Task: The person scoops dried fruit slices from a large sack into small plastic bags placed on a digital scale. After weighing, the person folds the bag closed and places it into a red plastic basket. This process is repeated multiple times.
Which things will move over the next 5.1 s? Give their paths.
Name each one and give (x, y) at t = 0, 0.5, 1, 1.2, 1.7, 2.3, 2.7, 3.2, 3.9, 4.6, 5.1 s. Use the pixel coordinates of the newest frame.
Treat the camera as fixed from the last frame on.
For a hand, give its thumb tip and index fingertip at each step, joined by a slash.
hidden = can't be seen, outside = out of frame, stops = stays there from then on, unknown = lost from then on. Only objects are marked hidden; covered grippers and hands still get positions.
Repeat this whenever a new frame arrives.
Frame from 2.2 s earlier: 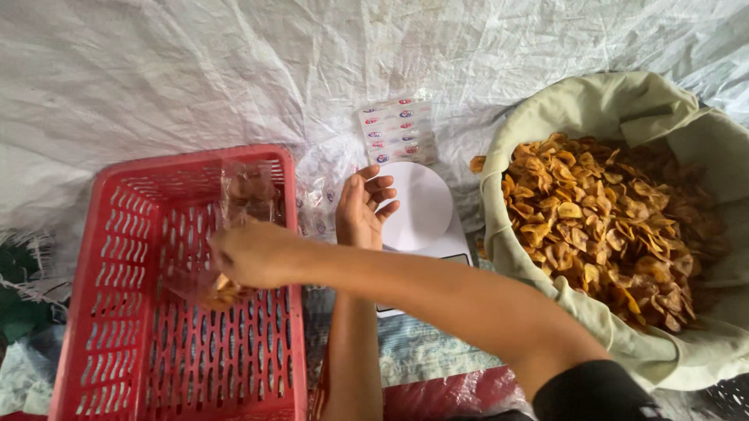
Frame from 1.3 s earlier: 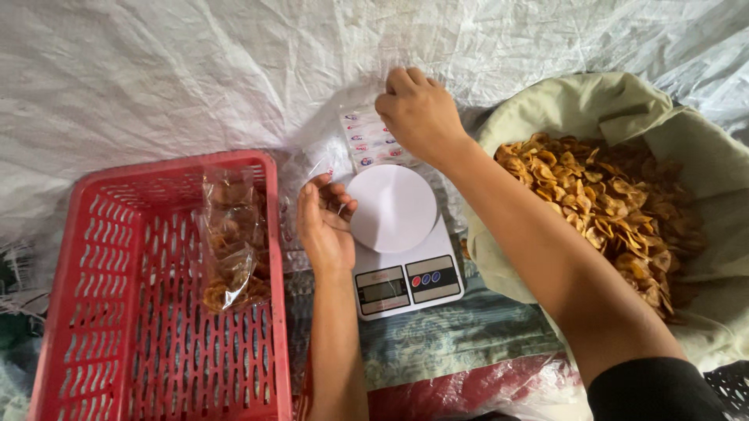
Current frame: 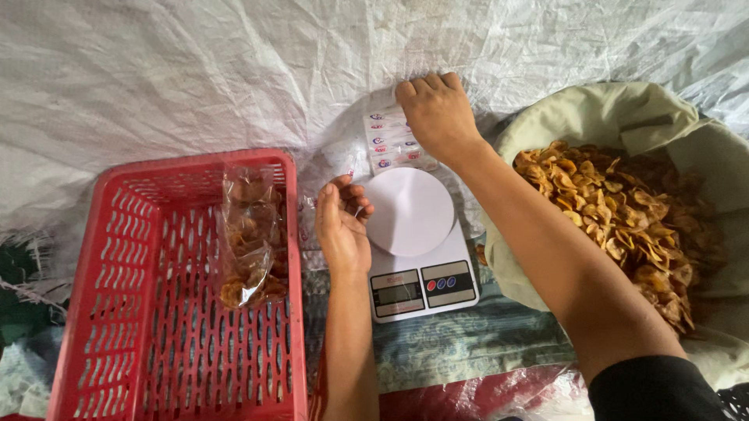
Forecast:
small clear plastic bag: hidden hidden (418, 76) (393, 82) (387, 160) (396, 206) (401, 223) (400, 223) (413, 218) (431, 191) (406, 216)
left hand: (329, 188)/(345, 182) (328, 188)/(345, 181) (329, 188)/(344, 181) (364, 191)/(356, 164) (349, 182)/(353, 172) (380, 190)/(383, 184) (383, 188)/(386, 206) (384, 188)/(385, 201) (404, 210)/(405, 204) (408, 200)/(408, 187) (382, 191)/(386, 204)
right hand: (412, 107)/(408, 100) (402, 105)/(407, 101) (403, 74)/(406, 71) (403, 53)/(402, 50) (404, 143)/(403, 113) (395, 202)/(395, 178) (391, 219)/(388, 193) (391, 223)/(387, 177) (414, 202)/(401, 180) (443, 145)/(436, 143) (402, 191)/(409, 193)

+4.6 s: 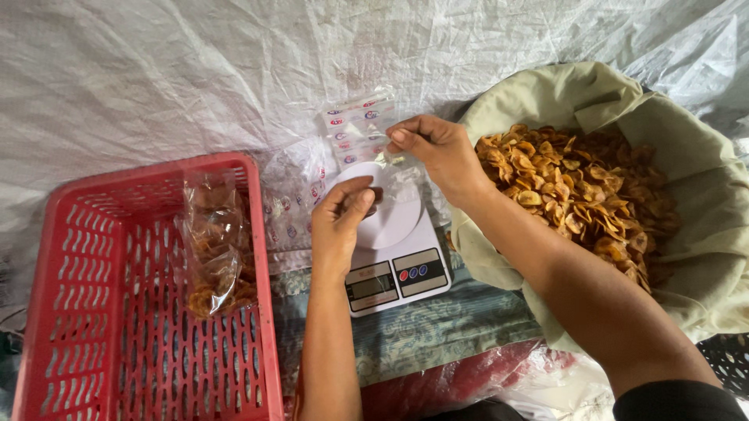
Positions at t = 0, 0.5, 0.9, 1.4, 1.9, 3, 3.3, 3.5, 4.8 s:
small clear plastic bag: (392, 181) (370, 209) (365, 207) (369, 203) (364, 194) (368, 196) (370, 198) stops
round dried fruit slice: hidden hidden hidden hidden hidden hidden hidden (544, 163) (367, 191)
left hand: (371, 193)/(370, 180) (343, 186)/(349, 199) (340, 185)/(327, 187) (338, 188)/(327, 183) (336, 194)/(327, 182) (338, 186)/(333, 183) (339, 187)/(336, 184) (346, 185)/(339, 184) (349, 188)/(347, 190)
right hand: (399, 134)/(392, 133) (362, 184)/(370, 186) (366, 176)/(368, 166) (372, 171)/(370, 164) (391, 171)/(376, 157) (511, 177)/(536, 167) (537, 169)/(534, 170) (546, 167)/(536, 163) (451, 154)/(448, 145)

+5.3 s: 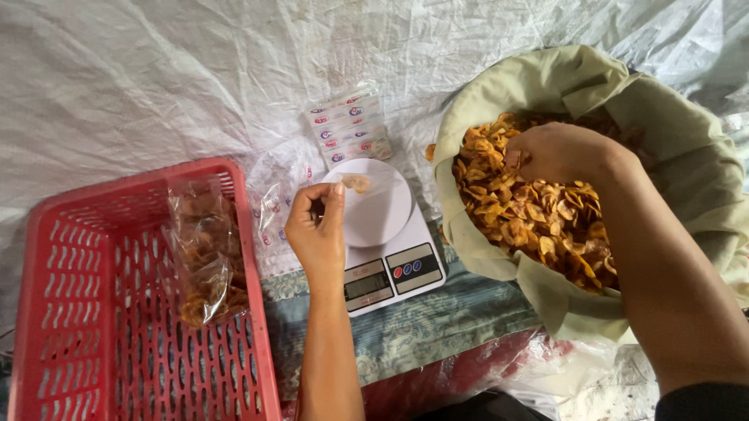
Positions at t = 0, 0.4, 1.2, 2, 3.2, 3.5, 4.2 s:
small clear plastic bag: (364, 199) (367, 208) (372, 209) (371, 218) (368, 208) stops
round dried fruit slice: (357, 184) (376, 198) (377, 195) hidden (380, 195) stops
thin dried fruit slice: hidden (533, 135) (463, 155) hidden (363, 201) stops
right hand: (519, 174)/(512, 163) (526, 155)/(524, 134) (479, 168)/(477, 155) (363, 205)/(365, 197) (527, 135)/(513, 127) (519, 131)/(512, 120) (529, 115)/(521, 100)

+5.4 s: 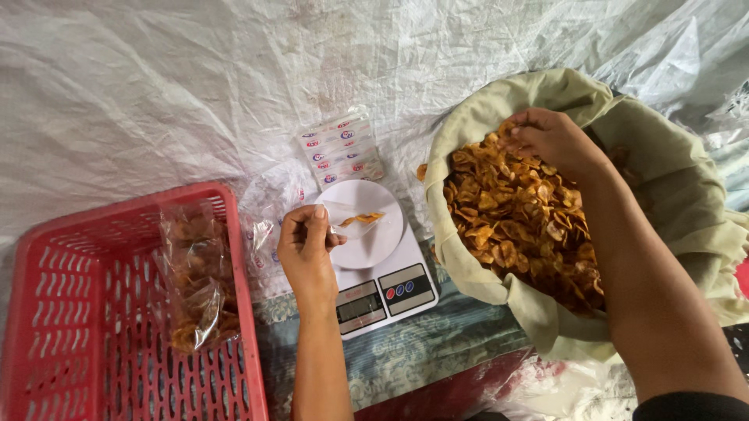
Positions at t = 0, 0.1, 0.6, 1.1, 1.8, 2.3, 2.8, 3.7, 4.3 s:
curled dried fruit slice: hidden hidden hidden hidden hidden (541, 143) (538, 134) (362, 193) (358, 228)
left hand: (320, 210)/(321, 214) (320, 212)/(321, 214) (321, 212)/(323, 214) (325, 214)/(326, 216) (323, 213)/(326, 216) (321, 214)/(323, 216) (322, 213)/(325, 216) (335, 213)/(334, 214) (340, 214)/(341, 217)
right hand: (518, 128)/(508, 124) (519, 126)/(514, 118) (498, 161)/(493, 155) (531, 155)/(536, 152) (539, 160)/(544, 161) (545, 133)/(547, 134) (540, 129)/(539, 128) (375, 204)/(374, 192) (363, 231)/(361, 222)

